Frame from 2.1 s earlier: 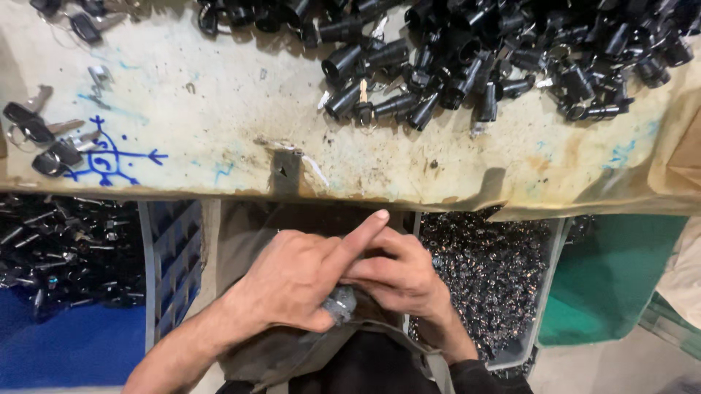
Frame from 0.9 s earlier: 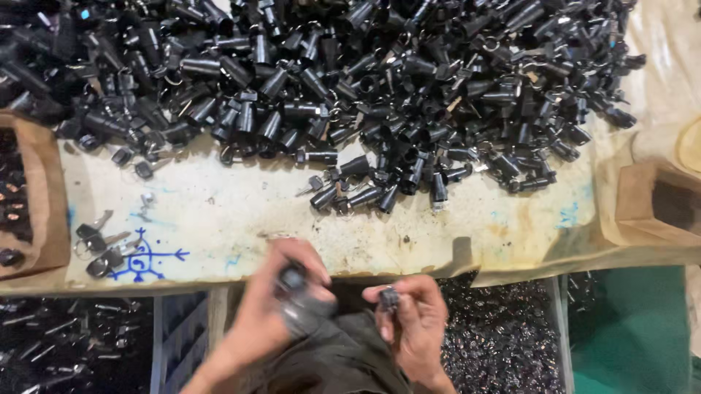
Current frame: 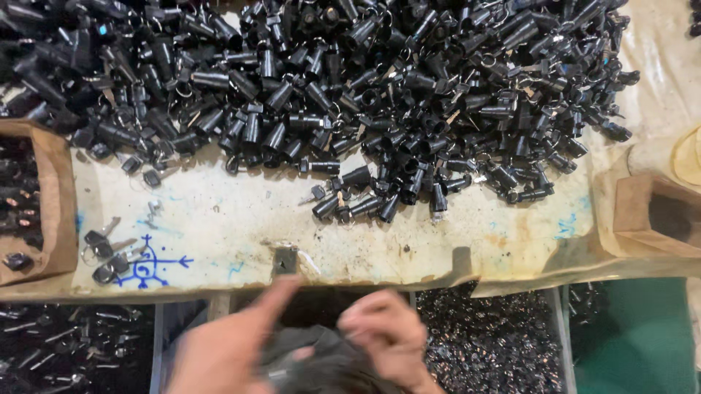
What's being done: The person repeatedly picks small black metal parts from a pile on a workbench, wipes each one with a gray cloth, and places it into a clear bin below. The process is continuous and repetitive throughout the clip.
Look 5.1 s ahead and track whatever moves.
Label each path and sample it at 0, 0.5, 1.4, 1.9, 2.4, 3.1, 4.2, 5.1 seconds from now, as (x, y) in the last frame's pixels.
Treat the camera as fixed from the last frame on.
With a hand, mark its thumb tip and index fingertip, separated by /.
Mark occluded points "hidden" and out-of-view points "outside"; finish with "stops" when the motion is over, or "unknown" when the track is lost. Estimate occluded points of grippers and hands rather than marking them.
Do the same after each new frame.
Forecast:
black lock barrel with keys: (325, 206) (334, 256) (351, 350) (345, 371) hidden hidden hidden hidden
small round black switch insert: hidden (383, 304) (356, 346) hidden hidden hidden hidden hidden
black lock barrel with keys: hidden hidden hidden hidden hidden hidden (350, 260) (339, 353)
handful of black switch inserts: hidden hidden hidden hidden hidden hidden (527, 370) (493, 358)
left hand: (287, 360)/(287, 275) (319, 237)/(322, 198) (352, 383)/(367, 294) outside/(377, 295) (294, 393)/(309, 304) (439, 220)/(472, 186) (380, 279)/(377, 243) (367, 359)/(366, 329)
right hand: (369, 320)/(369, 309) (402, 309)/(376, 289) (356, 352)/(366, 339) (351, 371)/(356, 360) (350, 362)/(344, 349) (426, 313)/(458, 303) (555, 361)/(548, 348) (511, 352)/(502, 333)

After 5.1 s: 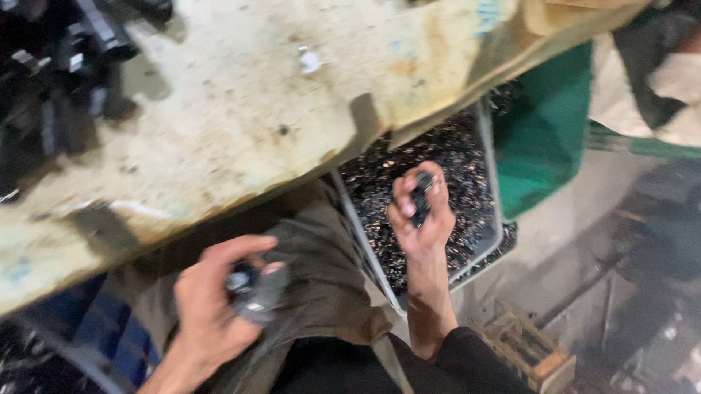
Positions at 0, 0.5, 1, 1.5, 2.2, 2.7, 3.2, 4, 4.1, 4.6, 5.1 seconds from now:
black lock barrel with keys: (241, 280) (162, 277) (191, 279) (214, 281) hidden hidden hidden hidden hidden hidden hidden
handful of black switch inserts: (421, 197) (294, 235) (267, 225) (253, 264) (257, 265) (260, 266) (277, 229) hidden hidden hidden (282, 228)
black lock barrel with keys: hidden (7, 137) (7, 137) (7, 137) (7, 137) (7, 137) (16, 280) (220, 297) (235, 299) hidden hidden
left hand: (281, 267)/(264, 239) (177, 276)/(145, 241) outside (244, 300)/(171, 204) (252, 328)/(234, 214) (38, 229)/outside (63, 299)/(48, 254) (261, 311)/(237, 212) (253, 312)/(215, 218) (256, 339)/(247, 225) (16, 323)/outside
right hand: (437, 185)/(426, 168) (290, 213)/(263, 193) (262, 195)/(230, 192) (258, 274)/(267, 245) (264, 282)/(255, 272) (253, 238)/(224, 241) (292, 215)/(271, 203) (258, 290)/(250, 278) (242, 297)/(241, 287) (259, 292)/(249, 290) (288, 190)/(251, 193)

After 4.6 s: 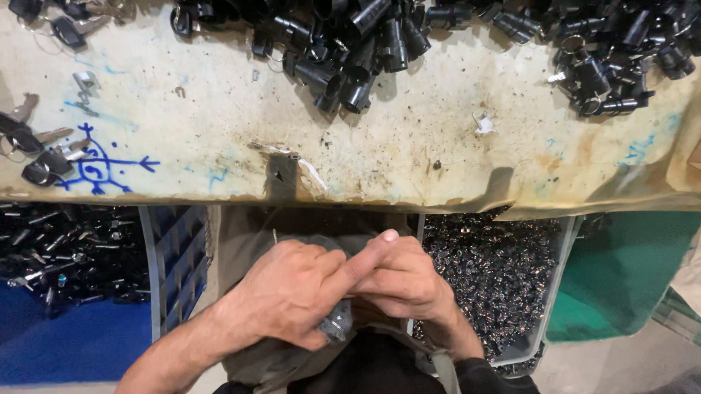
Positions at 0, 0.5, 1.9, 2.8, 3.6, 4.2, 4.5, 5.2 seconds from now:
handful of black switch inserts: hidden (396, 247) hidden (396, 258) (373, 250) (356, 245) (365, 247) (369, 262)
black lock barrel with keys: hidden hidden (344, 93) (246, 218) hidden hidden (292, 270) (320, 283)
left hand: (319, 328)/(374, 230) (186, 217)/(145, 181) (234, 274)/(210, 211) (258, 236)/(274, 190) (358, 284)/(387, 244) outside (312, 265)/(305, 242) (355, 281)/(342, 265)
right hand: (352, 289)/(350, 283) (417, 219)/(387, 207) (422, 253)/(414, 243) (417, 246)/(398, 231) (382, 281)/(380, 271) (363, 225)/(341, 219) (383, 229)/(368, 226) (376, 265)/(369, 252)

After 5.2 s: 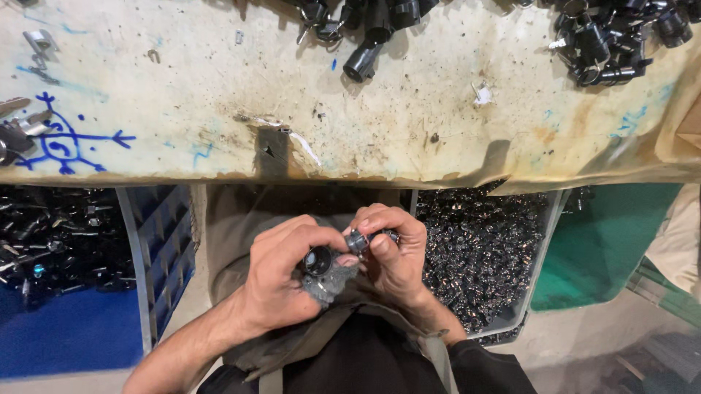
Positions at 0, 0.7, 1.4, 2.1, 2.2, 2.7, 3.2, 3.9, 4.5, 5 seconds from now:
handful of black switch inserts: (366, 239) (367, 219) (367, 198) (391, 215) (382, 222) hidden hidden (369, 231) (391, 246) (386, 237)
black lock barrel with keys: hidden hidden outside (255, 48) (189, 137) (343, 260) hidden hidden hidden hidden
black lock barrel with keys: hidden hidden hidden hidden hidden hidden hidden outside (347, 234) hidden
left hand: (352, 258)/(339, 242) (319, 300)/(363, 198) (204, 261)/(165, 193) (287, 68)/(275, 24) (304, 168)/(286, 128) (337, 285)/(369, 195) (223, 274)/(210, 182) (194, 0)/outside (363, 260)/(365, 219) (328, 290)/(371, 195)
right hand: (372, 241)/(365, 229) (339, 276)/(337, 261) (359, 219)/(350, 197) (407, 221)/(394, 200) (405, 225)/(391, 205) (347, 263)/(355, 250) (345, 230)/(341, 213) (386, 232)/(378, 215) (401, 257)/(412, 241) (344, 265)/(342, 252)

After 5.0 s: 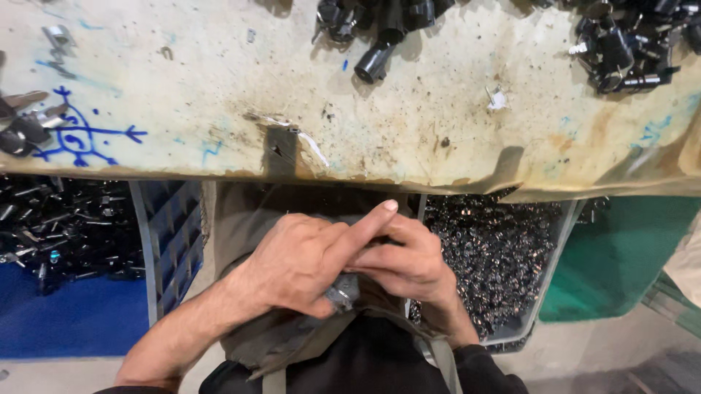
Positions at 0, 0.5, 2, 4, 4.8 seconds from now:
left hand: (332, 292)/(378, 198) (247, 184)/(225, 117) (351, 309)/(405, 224) outside (240, 56)/outside
right hand: (349, 268)/(347, 255) (407, 214)/(371, 218) (375, 289)/(379, 277) (442, 208)/(476, 207) (551, 246)/(550, 236)

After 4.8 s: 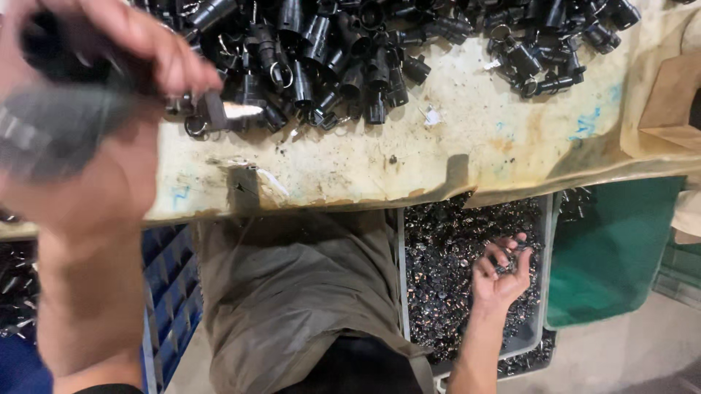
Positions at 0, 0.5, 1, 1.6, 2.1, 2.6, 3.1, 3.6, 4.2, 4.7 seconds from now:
black lock barrel with keys: (60, 46) (326, 274) hidden hidden hidden hidden hidden hidden hidden hidden
handful of black switch inserts: (506, 260) (371, 271) (353, 266) (332, 260) (352, 252) (355, 254) (326, 277) (339, 264) (353, 250) (362, 234)
black lock barrel with keys: hidden hidden hidden (165, 99) (67, 149) (308, 268) (316, 282) hidden hidden hidden
left hand: (179, 115)/(149, 64) (345, 287)/(342, 219) (319, 322)/(356, 228) (124, 241)/(92, 177) (148, 145)/(111, 130) (324, 289)/(318, 218) (311, 314)/(334, 209) (303, 307)/(328, 208) (140, 43)/(117, 33) (142, 167)/(127, 145)
right hand: (530, 246)/(527, 236) (391, 270)/(387, 259) (342, 290)/(341, 281) (337, 231)/(309, 229) (367, 234)/(343, 234) (372, 246)/(363, 239) (324, 272)/(327, 268) (318, 284)/(311, 275) (361, 226)/(331, 211) (375, 223)/(352, 189)

